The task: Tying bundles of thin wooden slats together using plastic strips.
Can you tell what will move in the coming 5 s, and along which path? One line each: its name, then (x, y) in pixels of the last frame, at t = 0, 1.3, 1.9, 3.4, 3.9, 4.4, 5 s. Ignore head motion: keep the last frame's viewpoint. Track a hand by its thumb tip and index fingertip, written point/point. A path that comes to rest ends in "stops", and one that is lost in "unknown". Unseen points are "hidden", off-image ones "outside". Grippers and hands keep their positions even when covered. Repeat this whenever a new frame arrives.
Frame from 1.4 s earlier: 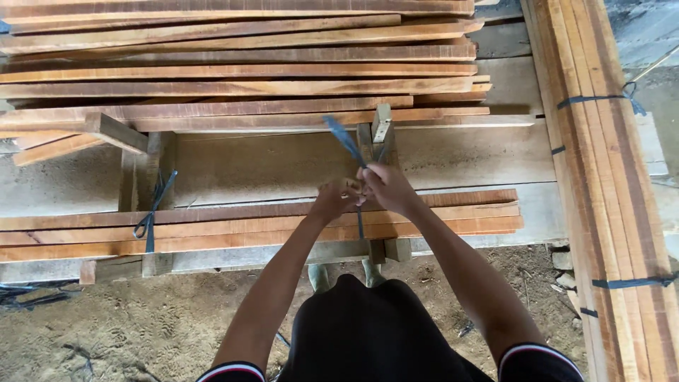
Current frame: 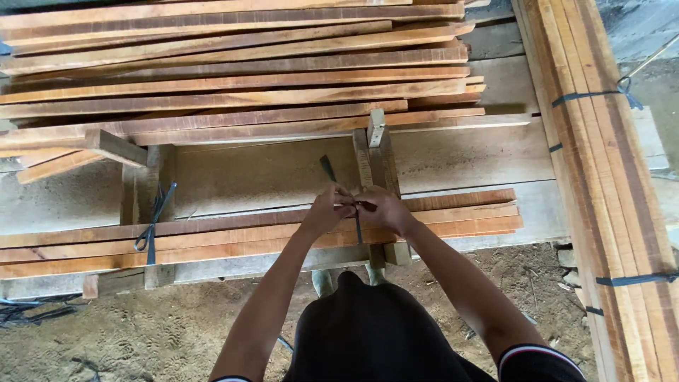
left hand: (352, 209)/(345, 195) (352, 203)/(340, 199) (351, 204)/(347, 205) (355, 211)/(345, 218) (352, 204)/(348, 207) (351, 199)/(351, 209) (345, 209)/(344, 212)
right hand: (358, 208)/(353, 200) (355, 195)/(355, 199) (351, 196)/(351, 199) (343, 181)/(365, 192) (357, 192)/(360, 195) (338, 177)/(353, 187) (349, 180)/(362, 189)

